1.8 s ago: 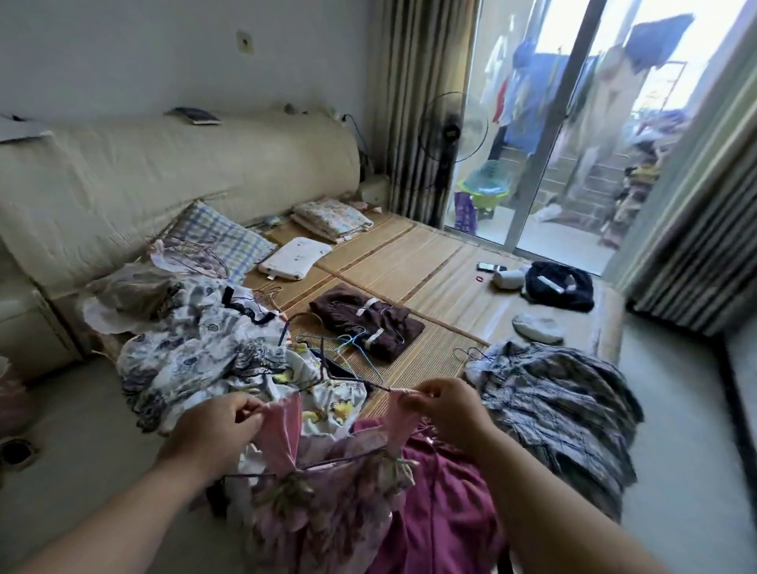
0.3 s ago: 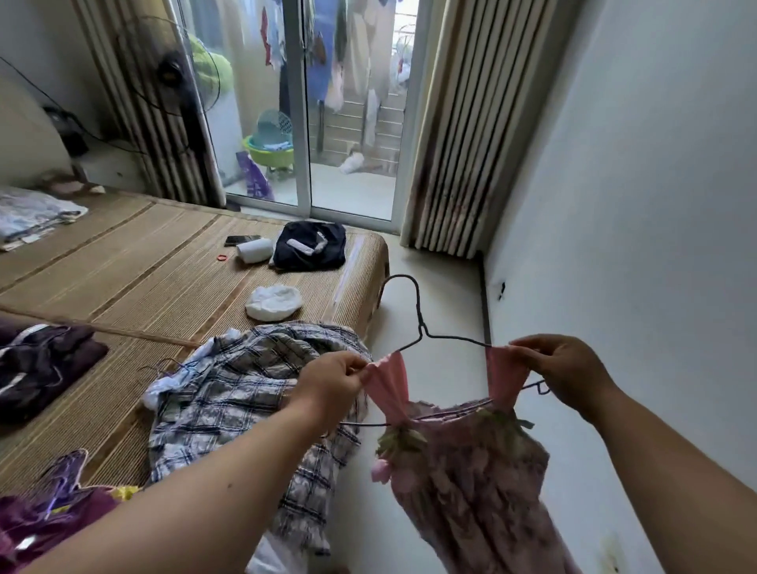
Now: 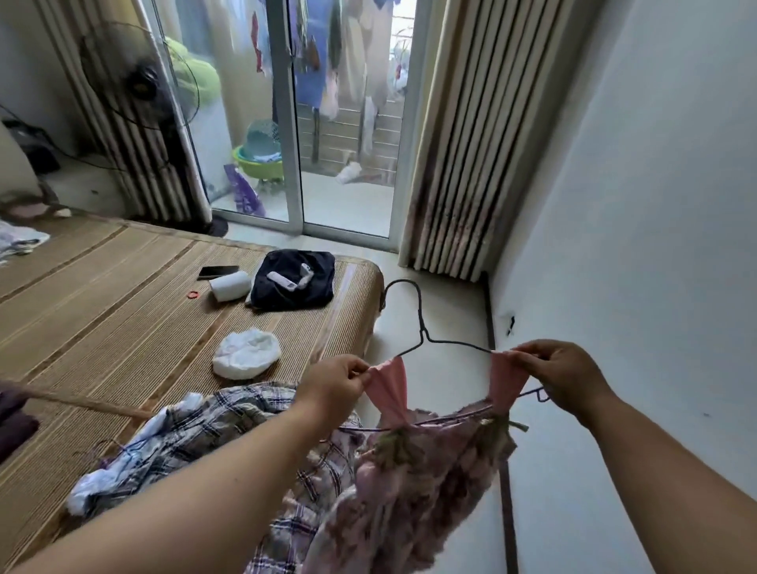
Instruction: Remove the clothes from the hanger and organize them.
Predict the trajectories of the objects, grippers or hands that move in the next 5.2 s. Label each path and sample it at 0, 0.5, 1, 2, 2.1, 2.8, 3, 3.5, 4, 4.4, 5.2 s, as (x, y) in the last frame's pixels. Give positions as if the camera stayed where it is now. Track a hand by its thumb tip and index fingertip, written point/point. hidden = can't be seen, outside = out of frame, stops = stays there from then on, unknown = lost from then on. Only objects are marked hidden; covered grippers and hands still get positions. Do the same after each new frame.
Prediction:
pink floral dress on hanger: (414, 491) (413, 332) (337, 307) (277, 349) (300, 337) stops
left hand: (373, 370)/(375, 375) (352, 265)/(355, 267) (282, 264)/(280, 266) (214, 311)/(187, 318) (217, 307)/(187, 315) (194, 355)/(149, 376) (188, 498)/(119, 532) outside unknown
right hand: (503, 355)/(504, 358) (416, 231)/(421, 232) (327, 217)/(331, 217) (233, 281)/(230, 281) (234, 284)/(228, 282) (177, 337)/(150, 343) (167, 460)/(125, 478) outside unknown

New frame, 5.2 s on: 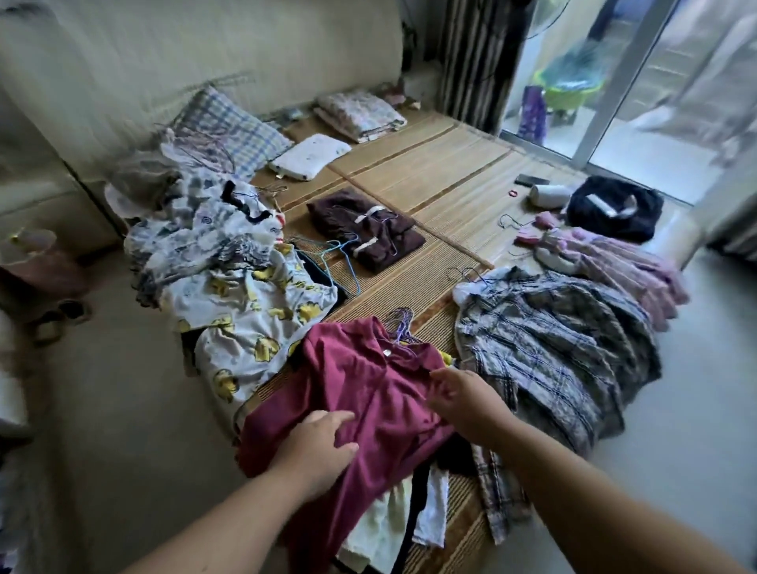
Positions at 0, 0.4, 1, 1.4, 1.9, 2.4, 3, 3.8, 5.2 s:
magenta collared shirt on hanger: (355, 420) (355, 420) (366, 408) (379, 383) (395, 392) outside outside (610, 307) (560, 338)
white camisole with red straps on hanger: hidden hidden hidden hidden hidden hidden hidden (471, 294) (424, 329)
left hand: (358, 437)/(354, 406) (356, 362)/(364, 345) (355, 344)/(362, 329) (366, 311)/(370, 282) (389, 303)/(379, 309) (717, 447)/(695, 443) outside (563, 246)/(551, 241) (412, 369)/(400, 353)
right hand: (420, 404)/(424, 377) (397, 347)/(407, 332) (409, 350)/(415, 353) (420, 329)/(423, 332) (467, 338)/(474, 345) outside outside (622, 214)/(626, 217) (452, 359)/(441, 341)

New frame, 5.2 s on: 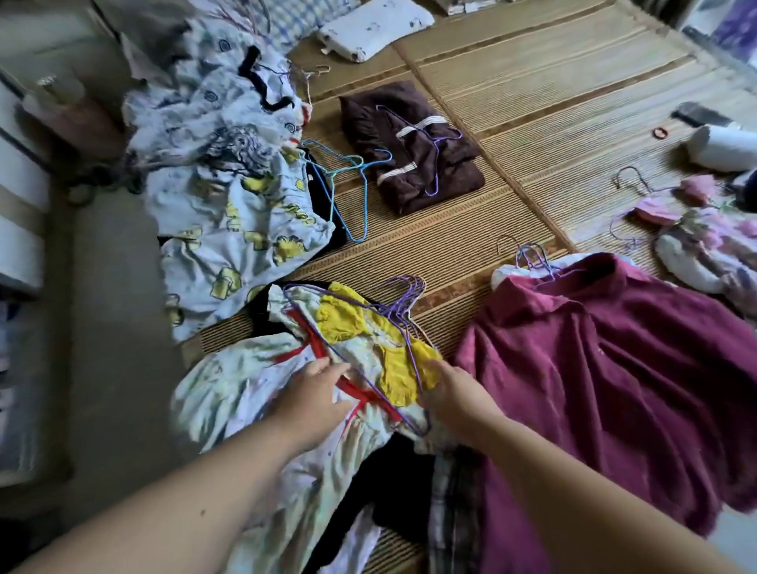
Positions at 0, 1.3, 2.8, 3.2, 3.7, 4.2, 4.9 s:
white camisole with red straps on hanger: (302, 402) outside outside outside outside outside outside
left hand: (349, 398)/(348, 361) (179, 362)/(170, 302) outside outside outside outside outside
right hand: (419, 401)/(419, 361) (413, 443)/(405, 455) outside outside outside outside outside

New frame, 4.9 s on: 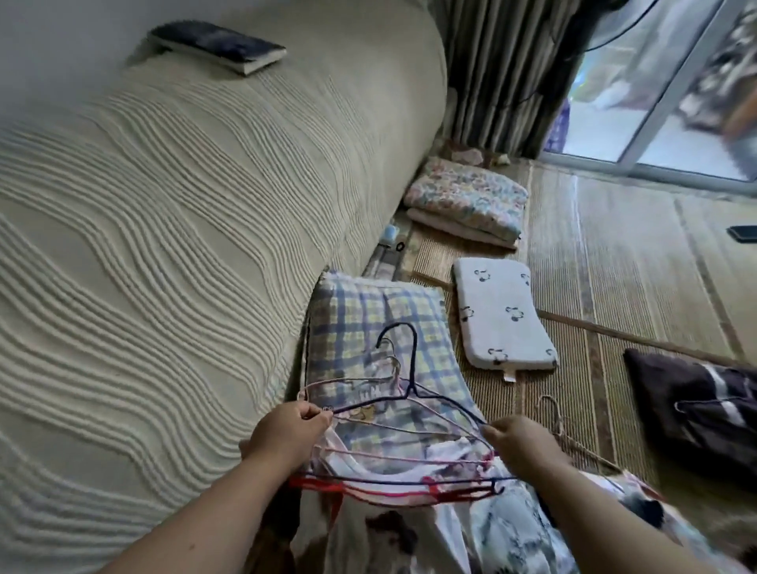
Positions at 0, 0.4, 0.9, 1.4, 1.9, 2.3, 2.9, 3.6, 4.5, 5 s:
white camisole with red straps on hanger: (390, 535) (385, 518) (399, 537) stops
left hand: (331, 407)/(324, 427) (344, 404)/(335, 397) outside/(636, 520) unknown
right hand: (477, 425)/(481, 441) (441, 443)/(455, 420) outside/(677, 562) unknown

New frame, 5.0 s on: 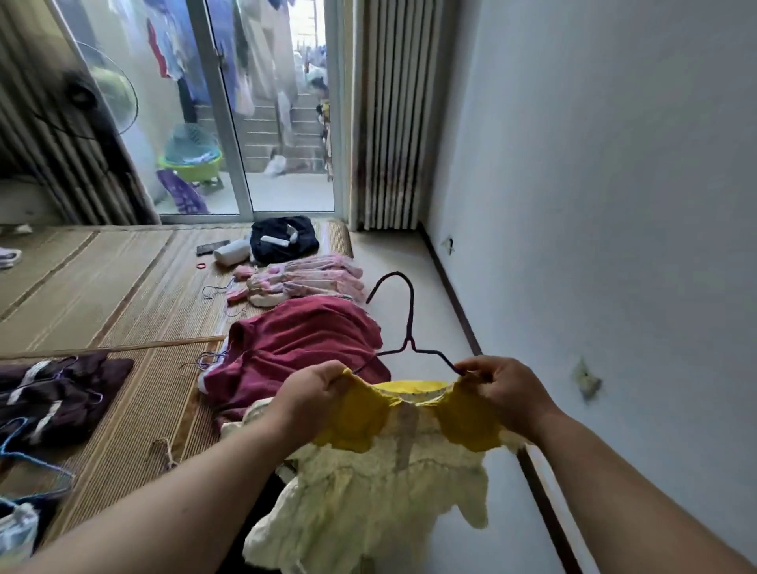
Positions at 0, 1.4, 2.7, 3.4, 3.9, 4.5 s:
pale dress with yellow collar on hanger: (378, 479) (394, 250) (288, 273) (269, 290) stops
left hand: (351, 380)/(348, 393) (359, 212)/(363, 213) (244, 250)/(244, 253) (249, 251)/(230, 255) (311, 301)/(283, 310) (276, 421)/(242, 437)
right hand: (468, 379)/(452, 365) (404, 189)/(391, 189) (253, 229)/(247, 235) (252, 243)/(236, 247) (295, 289)/(266, 297) (254, 384)/(224, 393)

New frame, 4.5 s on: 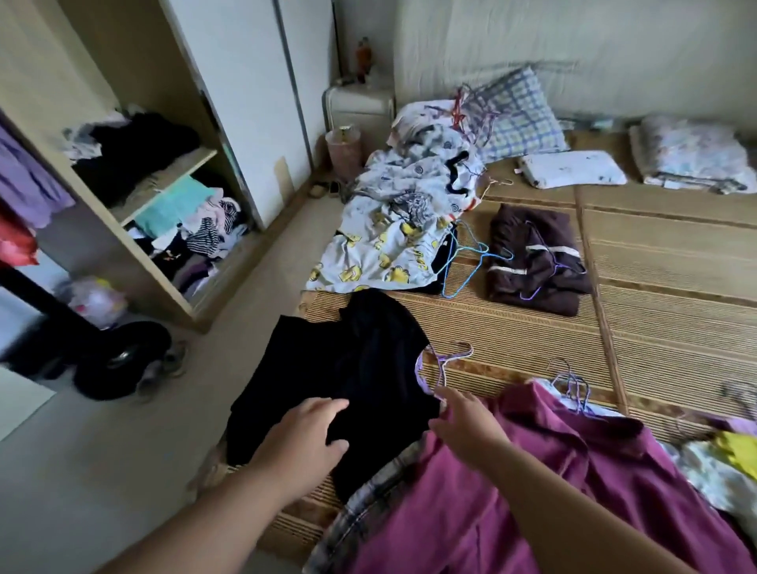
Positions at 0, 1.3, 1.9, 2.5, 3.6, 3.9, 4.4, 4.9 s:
black T-shirt on hanger: (337, 379) (359, 367) (304, 347) (128, 312) (199, 144) (265, 95) (356, 87) (415, 122)
left hand: (346, 434)/(347, 393) (377, 347)/(393, 331) (307, 263)/(309, 272) (81, 199)/(80, 208) (206, 73)/(213, 80) (276, 35)/(281, 42) (389, 60)/(388, 66) (449, 122)/(447, 125)
right hand: (431, 419)/(434, 384) (427, 377)/(427, 373) (372, 324)/(362, 309) (189, 240)/(203, 236) (262, 105)/(270, 109) (326, 70)/(331, 76) (401, 96)/(401, 103) (446, 152)/(443, 151)

